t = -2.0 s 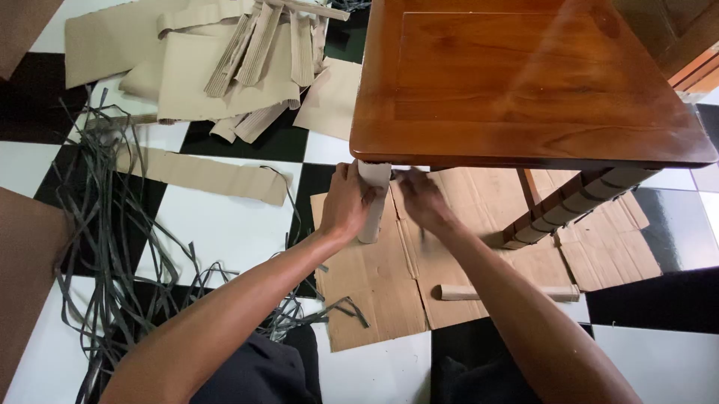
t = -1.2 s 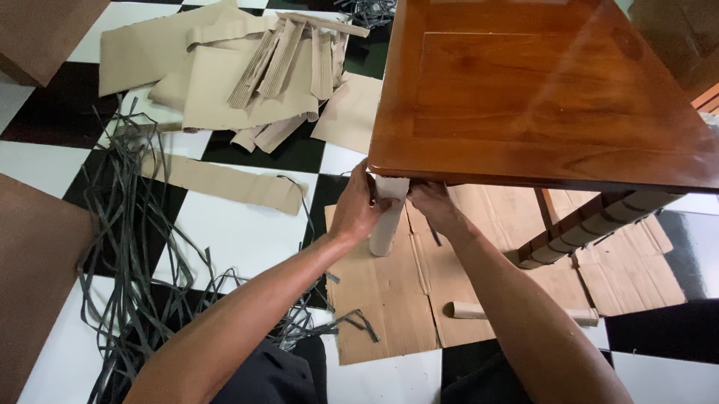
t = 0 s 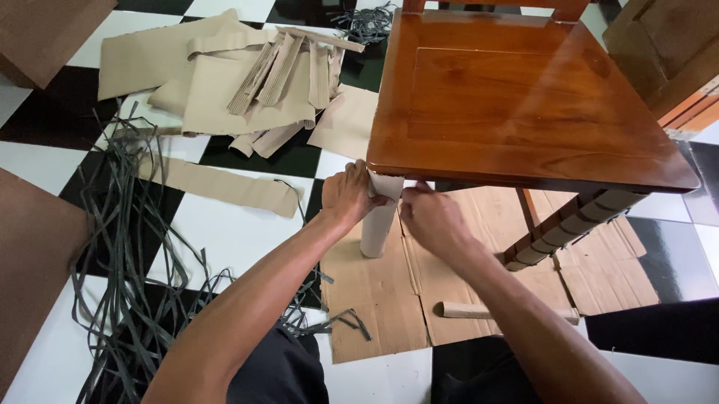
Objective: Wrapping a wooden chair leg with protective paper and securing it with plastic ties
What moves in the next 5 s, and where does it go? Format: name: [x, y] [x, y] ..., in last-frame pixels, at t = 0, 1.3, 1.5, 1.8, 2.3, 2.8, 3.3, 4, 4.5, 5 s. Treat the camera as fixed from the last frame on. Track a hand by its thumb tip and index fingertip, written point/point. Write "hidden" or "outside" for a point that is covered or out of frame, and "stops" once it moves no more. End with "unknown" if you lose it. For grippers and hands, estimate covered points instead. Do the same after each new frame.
black plastic tie: [400, 195] [378, 195] [377, 194] [372, 187] [382, 185] [374, 194] [376, 190] [374, 184] [374, 182] [381, 188]
left hand: [392, 199]/[366, 177] [377, 211]/[374, 211] [378, 213]/[373, 215] [382, 212]/[375, 219] [370, 193]/[375, 189] [376, 201]/[369, 203] [363, 198]/[363, 201] [369, 184]/[369, 184] [355, 165]/[356, 168] [358, 163]/[364, 172]
right hand: [406, 208]/[410, 209] [385, 198]/[385, 194] [384, 196]/[385, 192] [386, 200]/[380, 192] [383, 198]/[384, 201] [386, 203]/[386, 199] [382, 201]/[387, 200] [385, 201]/[389, 202] [386, 203]/[386, 200] [397, 198]/[397, 200]

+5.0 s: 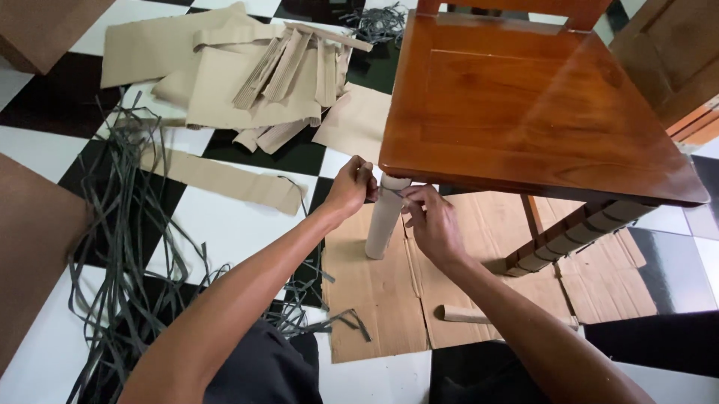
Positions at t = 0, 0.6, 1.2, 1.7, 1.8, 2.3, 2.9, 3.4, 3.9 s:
left hand: [367, 164]/[373, 174] [376, 186]/[377, 189] [380, 192]/[378, 197] [383, 192]/[384, 196] [385, 190]/[386, 197] [390, 192]/[390, 200] [388, 195]/[387, 193] [372, 181]/[380, 181] [369, 176]/[367, 177]
right hand: [406, 202]/[406, 205] [402, 207]/[399, 203] [398, 210]/[392, 208] [382, 208]/[380, 212] [381, 208]/[378, 214] [386, 202]/[382, 210] [388, 204]/[380, 214] [407, 208]/[402, 211] [400, 205]/[402, 204]

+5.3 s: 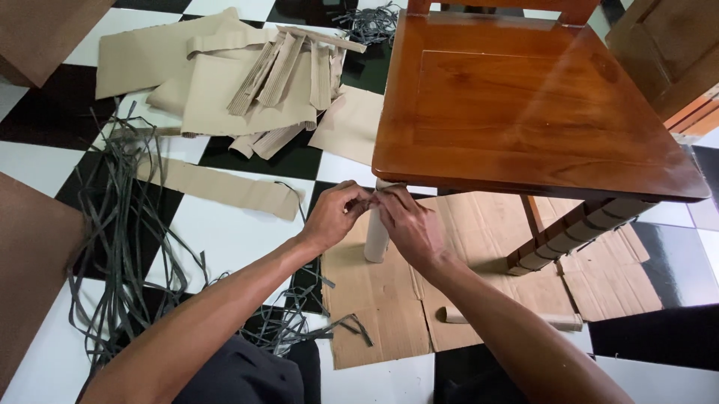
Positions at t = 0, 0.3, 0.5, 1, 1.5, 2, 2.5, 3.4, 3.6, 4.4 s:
right hand: [384, 203]/[382, 201] [388, 203]/[383, 204] [390, 205]/[381, 203] [377, 196]/[379, 196] [384, 201]/[378, 197] [379, 200]/[382, 198] [383, 205]/[379, 196] [393, 217]/[387, 195] [390, 211]/[388, 194] [384, 203]/[384, 196]

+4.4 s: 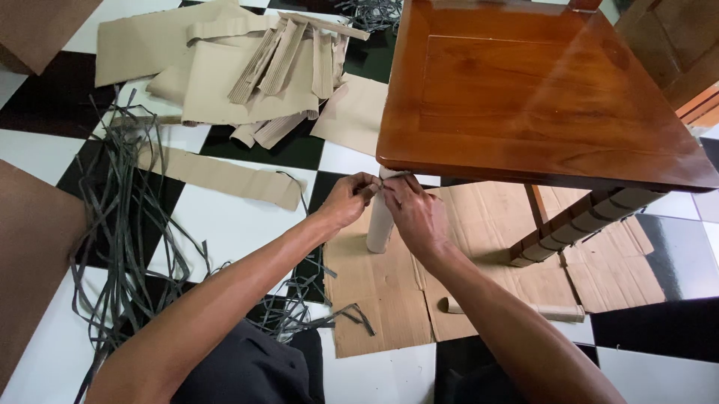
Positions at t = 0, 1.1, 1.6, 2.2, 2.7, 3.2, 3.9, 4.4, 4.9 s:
black plastic tie: hidden hidden hidden hidden [307, 231] [401, 239] [418, 214] [415, 192] [411, 201]
left hand: [375, 188]/[380, 187] [368, 182]/[372, 179] [368, 185]/[369, 176] [290, 250]/[287, 251] [300, 236]/[299, 233] [400, 238]/[401, 230] [368, 184]/[376, 146] [364, 193]/[368, 194] [358, 202]/[360, 206]
right hand: [387, 194]/[388, 187] [398, 192]/[397, 191] [391, 193]/[396, 190] [395, 291]/[405, 285] [385, 274]/[390, 276] [414, 218]/[404, 226] [419, 178]/[413, 176] [425, 186]/[422, 188] [433, 210]/[416, 202]

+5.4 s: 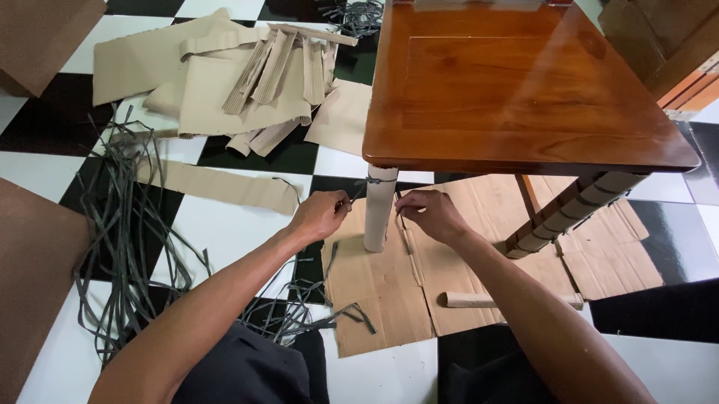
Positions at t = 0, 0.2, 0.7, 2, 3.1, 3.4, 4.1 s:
black plastic tie: [395, 206] [390, 208] [381, 208] [366, 203] [369, 205] [368, 208] [371, 203]
left hand: [345, 206]/[346, 208] [346, 205]/[346, 207] [354, 213]/[355, 216] [376, 235]/[365, 240] [356, 194]/[364, 198] [365, 211]/[372, 201] [366, 208]/[364, 207]
right hand: [405, 213]/[394, 206] [401, 212]/[394, 209] [396, 209]/[395, 207] [380, 203]/[383, 202] [376, 209]/[375, 206] stops

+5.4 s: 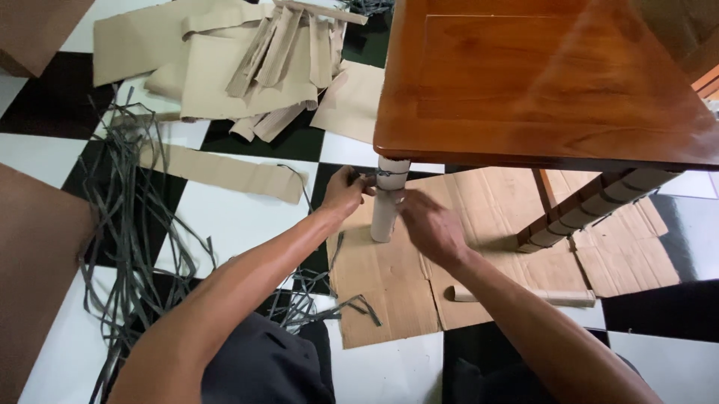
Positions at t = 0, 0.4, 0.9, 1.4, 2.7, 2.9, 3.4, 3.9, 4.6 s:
black plastic tie: [385, 191] [381, 191] [369, 202] [369, 203] [367, 203] [364, 205] [364, 202] [367, 204] [372, 209]
left hand: [365, 180]/[367, 182] [359, 175]/[361, 178] [357, 198]/[360, 192] [361, 210]/[370, 210] [367, 213]/[364, 214] [367, 219]/[366, 224] [368, 214]/[367, 218] [362, 206]/[368, 203] [370, 206]/[369, 204]
right hand: [402, 210]/[400, 211] [408, 213]/[403, 209] [376, 211]/[376, 209] [378, 205]/[375, 204] [378, 203]/[371, 197] [374, 200]/[375, 198] [376, 209]/[374, 205] [373, 207]/[375, 206] [378, 216]/[380, 206]

